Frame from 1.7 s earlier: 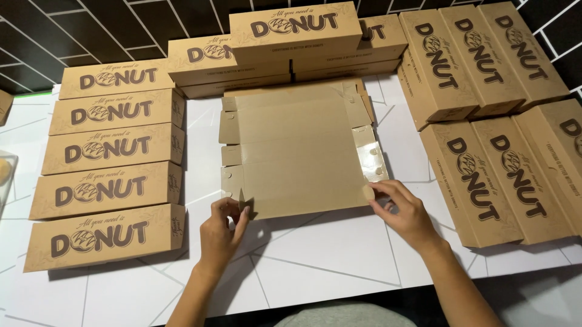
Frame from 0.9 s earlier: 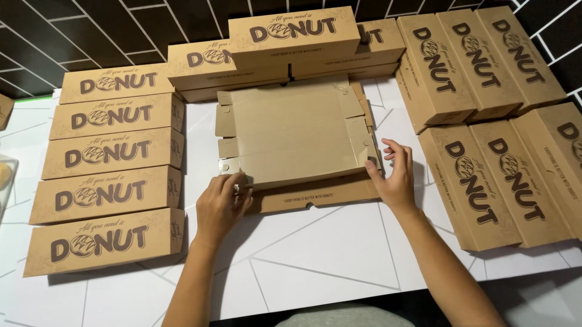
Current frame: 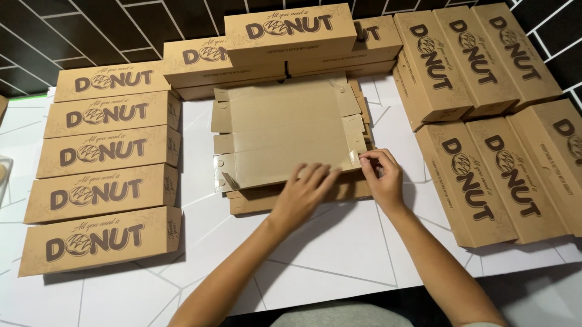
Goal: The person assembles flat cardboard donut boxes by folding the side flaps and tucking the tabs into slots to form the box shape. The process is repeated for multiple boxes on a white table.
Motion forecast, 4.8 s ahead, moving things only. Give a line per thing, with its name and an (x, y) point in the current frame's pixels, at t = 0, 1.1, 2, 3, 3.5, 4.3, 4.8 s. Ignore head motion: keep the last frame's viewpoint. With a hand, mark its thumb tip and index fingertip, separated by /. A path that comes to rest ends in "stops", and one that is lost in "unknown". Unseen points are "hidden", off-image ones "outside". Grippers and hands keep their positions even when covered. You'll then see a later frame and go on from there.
left hand: (320, 188)/(336, 170) (351, 173)/(355, 160) (205, 174)/(206, 163) (228, 178)/(227, 174) (228, 178)/(226, 176) (225, 165)/(217, 162) (222, 132)/(237, 142)
right hand: (364, 159)/(361, 158) (363, 161)/(360, 155) (337, 174)/(333, 171) (243, 191)/(232, 180) (246, 192)/(232, 181) (356, 124)/(354, 120) (352, 115)/(345, 124)

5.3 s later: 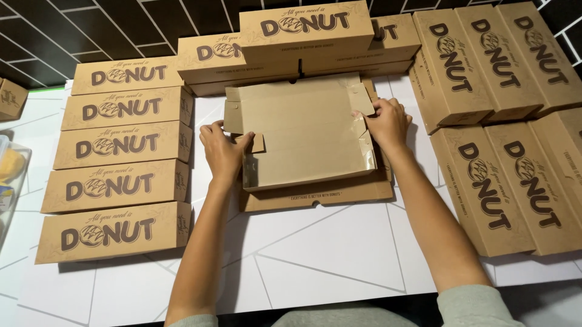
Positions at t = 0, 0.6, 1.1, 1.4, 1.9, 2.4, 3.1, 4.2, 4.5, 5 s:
brown cardboard donut box: (301, 133) (304, 136) (307, 137) (306, 140) (305, 142) (295, 122) (274, 125) stops
left hand: (251, 136)/(223, 126) (239, 129)/(234, 124) (242, 132)/(246, 130) (248, 127)/(245, 117) (231, 121)/(248, 118) (231, 127)/(240, 136) (337, 144)/(334, 134) (335, 144)/(331, 144) (335, 144)/(331, 144) (336, 144)/(336, 135)
right hand: (356, 115)/(372, 109) (365, 109)/(370, 103) (370, 104)/(371, 99) (371, 105)/(371, 102) (361, 111)/(351, 109) (353, 114)/(354, 113) (330, 134)/(336, 137) (337, 136)/(340, 127) stops

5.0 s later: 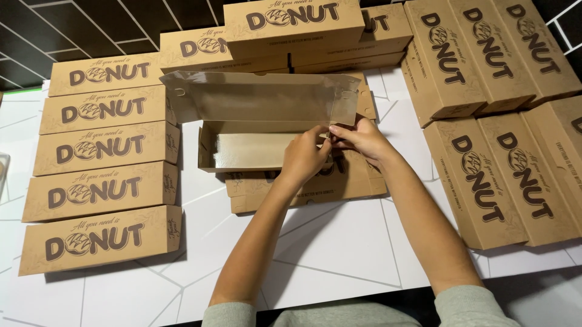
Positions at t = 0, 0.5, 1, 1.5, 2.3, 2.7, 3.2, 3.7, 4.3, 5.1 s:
brown cardboard donut box: (262, 124) (269, 122) (289, 119) (314, 117) (312, 136) (314, 135) (315, 134) (316, 134) (314, 135) (288, 131)
left hand: (328, 140)/(328, 131) (310, 146)/(310, 138) (226, 135)/(220, 140) (252, 141)/(244, 138) (254, 138)/(254, 128) (259, 138)/(254, 127) (246, 135)/(241, 128) (246, 143)/(246, 129) (247, 144)/(250, 132) (209, 123)/(206, 112)
right hand: (329, 130)/(330, 120) (330, 141)/(338, 137) (351, 119)/(374, 95) (261, 147)/(258, 136) (263, 141)/(265, 132) (269, 142)/(275, 137) (301, 148)/(308, 147) (308, 157)/(319, 160) (274, 162)/(294, 172) (374, 125)/(378, 102)

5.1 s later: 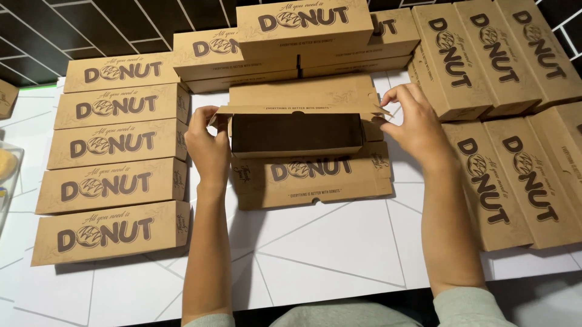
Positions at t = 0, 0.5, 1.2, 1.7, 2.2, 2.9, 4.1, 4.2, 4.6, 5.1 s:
brown cardboard donut box: (297, 132) (276, 136) (266, 125) (266, 127) (266, 129) (266, 126) (263, 124) (263, 124) (264, 130) (267, 135)
left hand: (220, 123)/(218, 112) (356, 130)/(341, 132) (327, 128)/(323, 128) (332, 130)/(328, 130) (333, 130)/(329, 131) (332, 130)/(328, 126) (326, 124)/(325, 124) (327, 125)/(325, 124) (329, 127)/(326, 127) (332, 129)/(329, 127)
right hand: (382, 127)/(387, 104) (345, 123)/(352, 114) (342, 126)/(343, 119) (341, 124)/(342, 122) (340, 128)/(340, 120) (337, 134)/(339, 121) (336, 127)/(337, 120) (335, 128)/(336, 120) (339, 120)/(341, 118) (339, 124)/(341, 121)

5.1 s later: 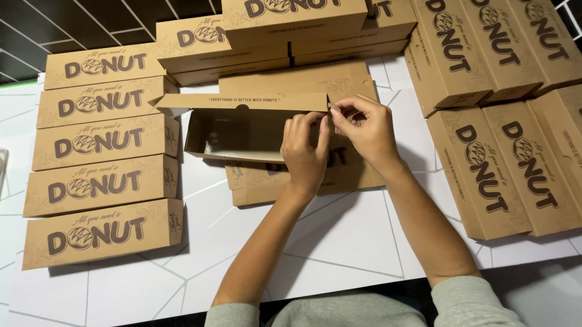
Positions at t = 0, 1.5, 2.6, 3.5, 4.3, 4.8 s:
brown cardboard donut box: (257, 126) (262, 133) (292, 130) (315, 116) (375, 121) (373, 117)
left hand: (325, 118)/(322, 116) (319, 125)/(319, 123) (326, 127)/(331, 121) (230, 101)/(233, 96) (297, 120)/(299, 111) (303, 124)/(306, 114)
right hand: (333, 113)/(334, 109) (338, 116)/(336, 105) (371, 114)/(352, 80) (391, 96)/(395, 61) (323, 127)/(327, 112) (318, 123)/(325, 110)

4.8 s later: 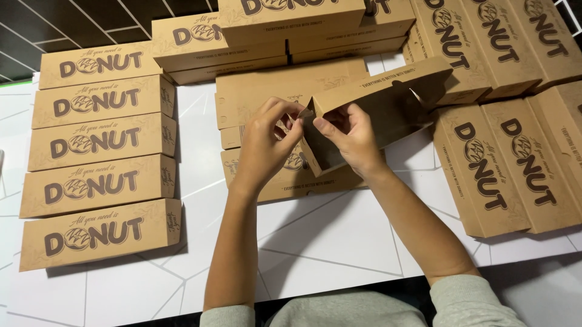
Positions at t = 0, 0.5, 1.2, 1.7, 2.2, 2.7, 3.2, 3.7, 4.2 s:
brown cardboard donut box: (373, 115) (372, 115) (373, 114) (383, 117) (300, 122) (289, 127) (298, 119) (305, 120) (303, 118)
left hand: (302, 123)/(305, 113) (306, 121)/(303, 116) (316, 127)/(306, 116) (315, 132)/(318, 98) (223, 112)/(224, 77) (207, 118)/(212, 96) (219, 119)/(226, 98) (249, 125)/(248, 101) (264, 112)/(247, 95)
right hand: (317, 121)/(324, 109) (317, 122)/(319, 114) (322, 121)/(322, 114) (331, 126)/(326, 117) (344, 123)/(339, 121) (361, 129)/(356, 91) (386, 113)/(364, 95) (358, 129)/(352, 93) (341, 113)/(342, 91)

